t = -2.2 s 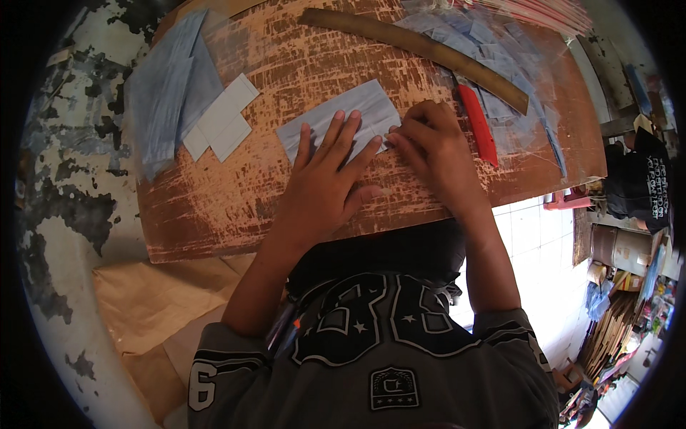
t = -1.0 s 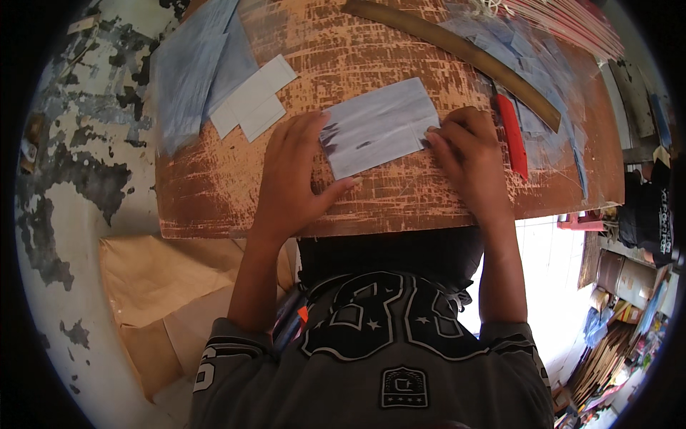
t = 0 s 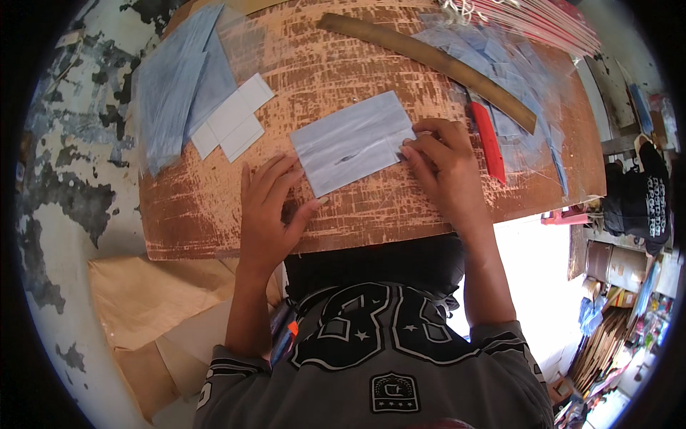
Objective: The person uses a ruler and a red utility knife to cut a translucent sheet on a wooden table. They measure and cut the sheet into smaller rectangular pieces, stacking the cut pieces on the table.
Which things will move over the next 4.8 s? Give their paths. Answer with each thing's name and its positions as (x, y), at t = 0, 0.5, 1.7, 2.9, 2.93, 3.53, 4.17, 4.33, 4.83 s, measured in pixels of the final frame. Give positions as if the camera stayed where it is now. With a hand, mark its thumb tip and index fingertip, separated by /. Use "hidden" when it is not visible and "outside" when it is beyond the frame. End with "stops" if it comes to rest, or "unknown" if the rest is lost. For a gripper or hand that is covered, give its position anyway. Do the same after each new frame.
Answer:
long brown ruler: (437, 59) (437, 59) (437, 59) (439, 55) (439, 55) (413, 110) (330, 146) (325, 155) (317, 160)
rectangular translucent sheet: (353, 143) (356, 143) (355, 140) (360, 142) (360, 142) (356, 144) (370, 138) stops
left hand: (318, 203)/(301, 175) (318, 202)/(313, 172) (325, 195)/(314, 177) (319, 189)/(314, 174) (318, 190)/(313, 174) (319, 182)/(312, 174) (317, 167)/(314, 135) (328, 172)/(333, 143) (334, 163)/(339, 148)
right hand: (408, 152)/(414, 148) (410, 152)/(415, 146) (413, 157)/(413, 146) (512, 114)/(514, 93) (513, 112)/(516, 94) (445, 204)/(467, 144) (355, 255)/(382, 205) (346, 256)/(371, 211) (334, 263)/(367, 210)

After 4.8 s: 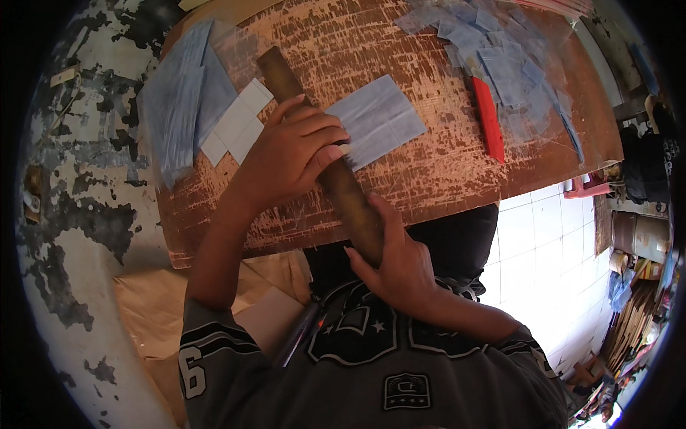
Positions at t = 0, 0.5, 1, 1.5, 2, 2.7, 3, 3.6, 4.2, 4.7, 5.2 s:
left hand: (338, 152)/(342, 138) (342, 178)/(344, 136) (345, 180)/(346, 135) (344, 180)/(345, 134) (342, 179)/(346, 133) (343, 181)/(347, 134) (344, 182)/(345, 134) (344, 180)/(328, 155) (342, 182)/(330, 162) (351, 200)/(330, 161) (350, 201)/(329, 159)
right hand: (352, 252)/(378, 195) (357, 257)/(376, 199) (361, 255)/(379, 197) (362, 255)/(380, 197) (360, 253)/(379, 198) (360, 253)/(379, 201) (361, 253)/(379, 201) (362, 253)/(380, 201) (361, 253)/(379, 201) (361, 254)/(380, 201) (480, 142)/(499, 115)

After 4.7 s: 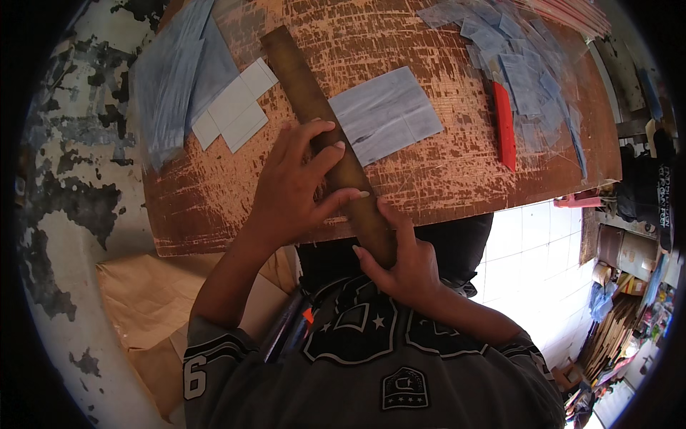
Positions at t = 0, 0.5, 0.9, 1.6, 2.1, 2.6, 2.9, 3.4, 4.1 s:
red utility knife: (504, 121) (504, 121) (515, 116) (385, 184) (380, 184) (393, 216) (387, 183) (381, 185) (392, 191)
right hand: (360, 252)/(386, 198) (493, 148)/(515, 123) (509, 133)/(522, 104) (405, 212)/(392, 159) (401, 217)/(386, 164) (417, 248)/(405, 196) (408, 216)/(396, 162) (402, 215)/(387, 164) (414, 226)/(403, 172)

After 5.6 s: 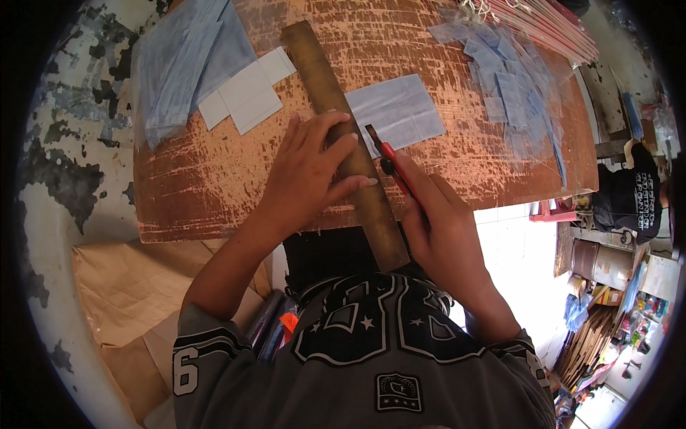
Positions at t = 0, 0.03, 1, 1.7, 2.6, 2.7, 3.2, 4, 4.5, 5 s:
red utility knife: (397, 172) (396, 172) (396, 203) (508, 207) (525, 190) (527, 194) (539, 202) (531, 179) (532, 192) (520, 185)
left hand: (367, 183)/(350, 141) (367, 183)/(350, 141) (369, 183)/(348, 141) (368, 177)/(353, 138) (372, 174)/(358, 138) (372, 173)/(357, 137) (371, 169)/(356, 132) stops
right hand: (411, 205)/(404, 152) (410, 203)/(403, 151) (413, 240)/(404, 191) (491, 225)/(515, 194) (514, 213)/(508, 192) (517, 216)/(508, 194) (535, 224)/(522, 205) (525, 203)/(510, 197) (521, 205)/(521, 195) (509, 199)/(513, 188)

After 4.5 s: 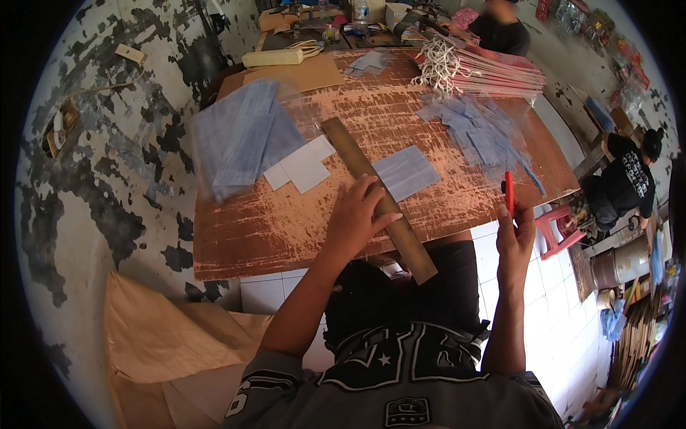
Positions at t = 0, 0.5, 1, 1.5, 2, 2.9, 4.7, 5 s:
long brown ruler: (377, 197) (375, 196) (375, 201) (371, 205) (354, 211) (350, 216) (374, 198) (406, 164)
red utility knife: (509, 195) (503, 195) (469, 153) (461, 137) (472, 139) (469, 133) (471, 114) (471, 114)
left hand: (395, 217)/(380, 193) (394, 216)/(379, 192) (395, 221)/(379, 197) (392, 228)/(378, 203) (379, 233)/(366, 204) (374, 241)/(363, 208) (394, 225)/(362, 188) (391, 224)/(360, 186)
right hand: (504, 206)/(504, 203) (494, 205)/(497, 200) (465, 175)/(470, 169) (454, 160)/(461, 152) (447, 171)/(455, 156) (441, 179)/(448, 158) (429, 251)/(429, 227) (485, 177)/(486, 161)

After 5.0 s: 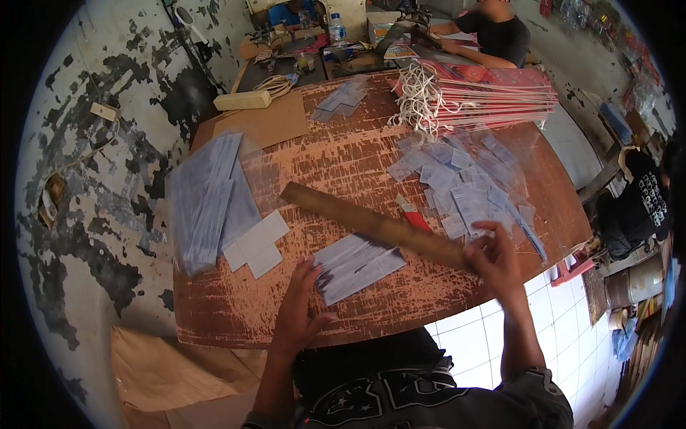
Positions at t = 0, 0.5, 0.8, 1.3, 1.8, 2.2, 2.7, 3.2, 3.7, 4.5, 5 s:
long brown ruler: (381, 227) (395, 194) stops
red utility knife: (416, 220) (416, 220) (416, 220) (389, 244) (417, 233) (441, 245) (447, 168) (447, 174) stops
left hand: (341, 318)/(318, 266) (348, 323)/(326, 272) (350, 325)/(331, 278) (350, 318)/(336, 286) (351, 304)/(340, 282) (349, 294)/(342, 280) (345, 292)/(339, 279) (346, 294)/(338, 279) (348, 299)/(341, 278) stops
right hand: (468, 251)/(473, 228) (486, 203)/(493, 191) (492, 200)/(498, 190) (399, 241)/(400, 225) (420, 252)/(425, 247) (459, 263)/(453, 259) (453, 181)/(449, 158) (447, 208)/(449, 182) (399, 249)/(404, 212) (400, 232)/(405, 216) (393, 235)/(395, 234)

